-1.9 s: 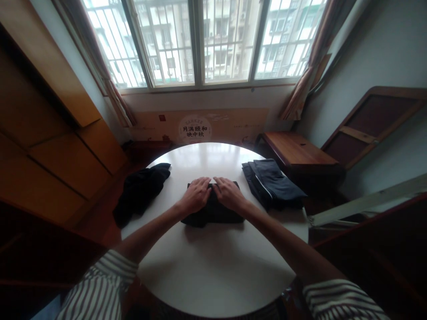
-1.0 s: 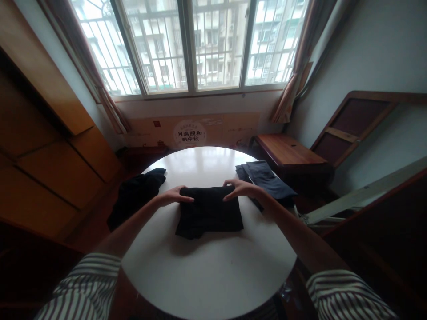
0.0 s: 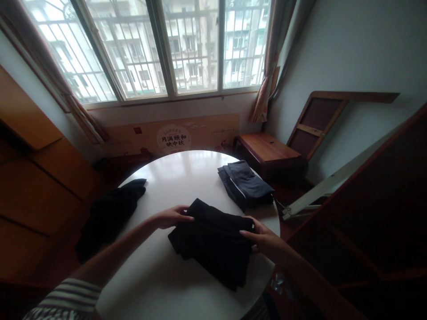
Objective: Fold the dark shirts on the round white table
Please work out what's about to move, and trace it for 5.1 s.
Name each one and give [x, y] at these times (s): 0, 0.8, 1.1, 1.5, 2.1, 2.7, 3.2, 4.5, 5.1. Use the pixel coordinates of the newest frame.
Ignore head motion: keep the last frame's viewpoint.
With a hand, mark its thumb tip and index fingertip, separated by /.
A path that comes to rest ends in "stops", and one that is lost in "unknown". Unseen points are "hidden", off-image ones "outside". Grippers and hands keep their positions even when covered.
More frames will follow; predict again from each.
folded black shirt: [215, 242] [248, 183] [236, 182] stops
black polo shirt: [111, 216] [111, 216] [111, 216] [111, 216] [102, 215] [172, 209] [192, 206] [177, 228] [176, 225]
left hand: [193, 218]/[198, 213] [238, 167]/[244, 161] [246, 179]/[246, 168] [261, 200]/[260, 186] [146, 196]/[138, 189] [185, 207]/[192, 202] [175, 212]/[182, 202] [180, 208]/[176, 219] [176, 220]/[181, 228]
right hand: [239, 231]/[240, 222] [265, 184]/[272, 182] [239, 167]/[233, 163] [224, 168]/[224, 166] [204, 194]/[204, 199] [200, 198]/[198, 186] unknown

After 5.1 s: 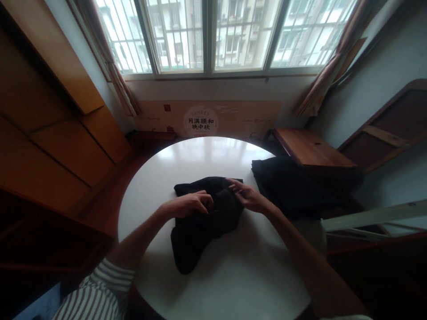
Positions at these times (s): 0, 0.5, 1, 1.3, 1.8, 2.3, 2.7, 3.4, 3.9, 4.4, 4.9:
black polo shirt: [206, 216] [206, 207] [189, 229] [201, 226] [200, 224] [201, 223] [203, 218] [206, 205] [201, 203] [204, 205] [207, 205]
left hand: [203, 209]/[207, 218] [193, 207]/[191, 208] [157, 151]/[159, 149] [183, 153]/[184, 149] [178, 188]/[176, 182] [174, 174]/[174, 167] [202, 174]/[199, 165] [202, 159]/[199, 153] [194, 219]/[199, 216] [142, 267]/[155, 264] [198, 167]/[199, 161]
right hand: [236, 195]/[225, 183] [230, 201]/[222, 196] [243, 159]/[235, 147] [231, 162]/[229, 154] [243, 255]/[241, 221] [251, 242]/[250, 237] [212, 182]/[212, 174] [213, 173]/[215, 171] [267, 255]/[255, 240] [280, 263]/[270, 267] [199, 184]/[199, 176]

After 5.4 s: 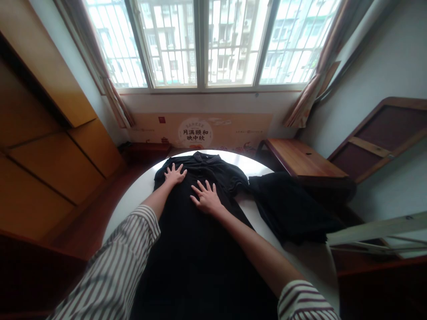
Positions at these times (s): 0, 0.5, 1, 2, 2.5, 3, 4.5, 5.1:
left hand: [186, 170]/[181, 165] [207, 171]/[207, 166] [198, 168]/[198, 164] [184, 216]/[189, 211] [233, 210]/[234, 200] [237, 221]/[240, 206] [239, 227]/[241, 207] [243, 231]/[244, 212]
right hand: [189, 198]/[191, 187] [166, 244]/[167, 220] [139, 277]/[145, 241] [248, 195]/[246, 199] [240, 172]/[244, 173] [246, 162]/[249, 158] [218, 165]/[219, 162] [216, 175]/[222, 170]

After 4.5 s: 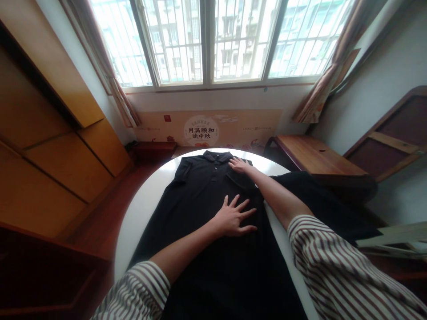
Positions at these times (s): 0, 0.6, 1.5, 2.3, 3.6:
black polo shirt: [213, 227] [213, 227] [213, 227] [211, 225] [221, 236]
left hand: [256, 230]/[257, 209] [261, 235]/[260, 214] outside [171, 169]/[167, 168] [196, 169]/[196, 164]
right hand: [229, 164]/[229, 161] [227, 175]/[233, 170] [240, 248]/[235, 229] outside outside

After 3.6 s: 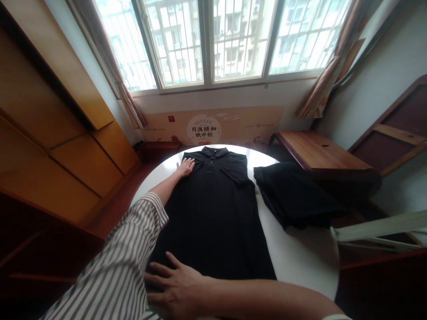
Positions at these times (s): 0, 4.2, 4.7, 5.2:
black polo shirt: [211, 216] [214, 211] [210, 208] [233, 235]
left hand: [195, 163]/[195, 159] [186, 161]/[184, 159] [194, 150]/[193, 146] [230, 143]/[231, 141]

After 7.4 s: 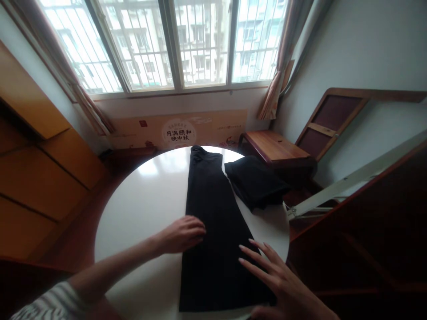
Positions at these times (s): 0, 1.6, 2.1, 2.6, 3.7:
black polo shirt: [215, 222] [203, 247] [207, 214] [207, 198] [204, 198]
left hand: [200, 236]/[207, 230] outside [183, 178]/[186, 180] [188, 166]/[185, 175] [205, 179]/[209, 173]
right hand: [253, 312]/[237, 264] outside [225, 172]/[225, 171] [218, 161]/[220, 164] [207, 207]/[209, 191]

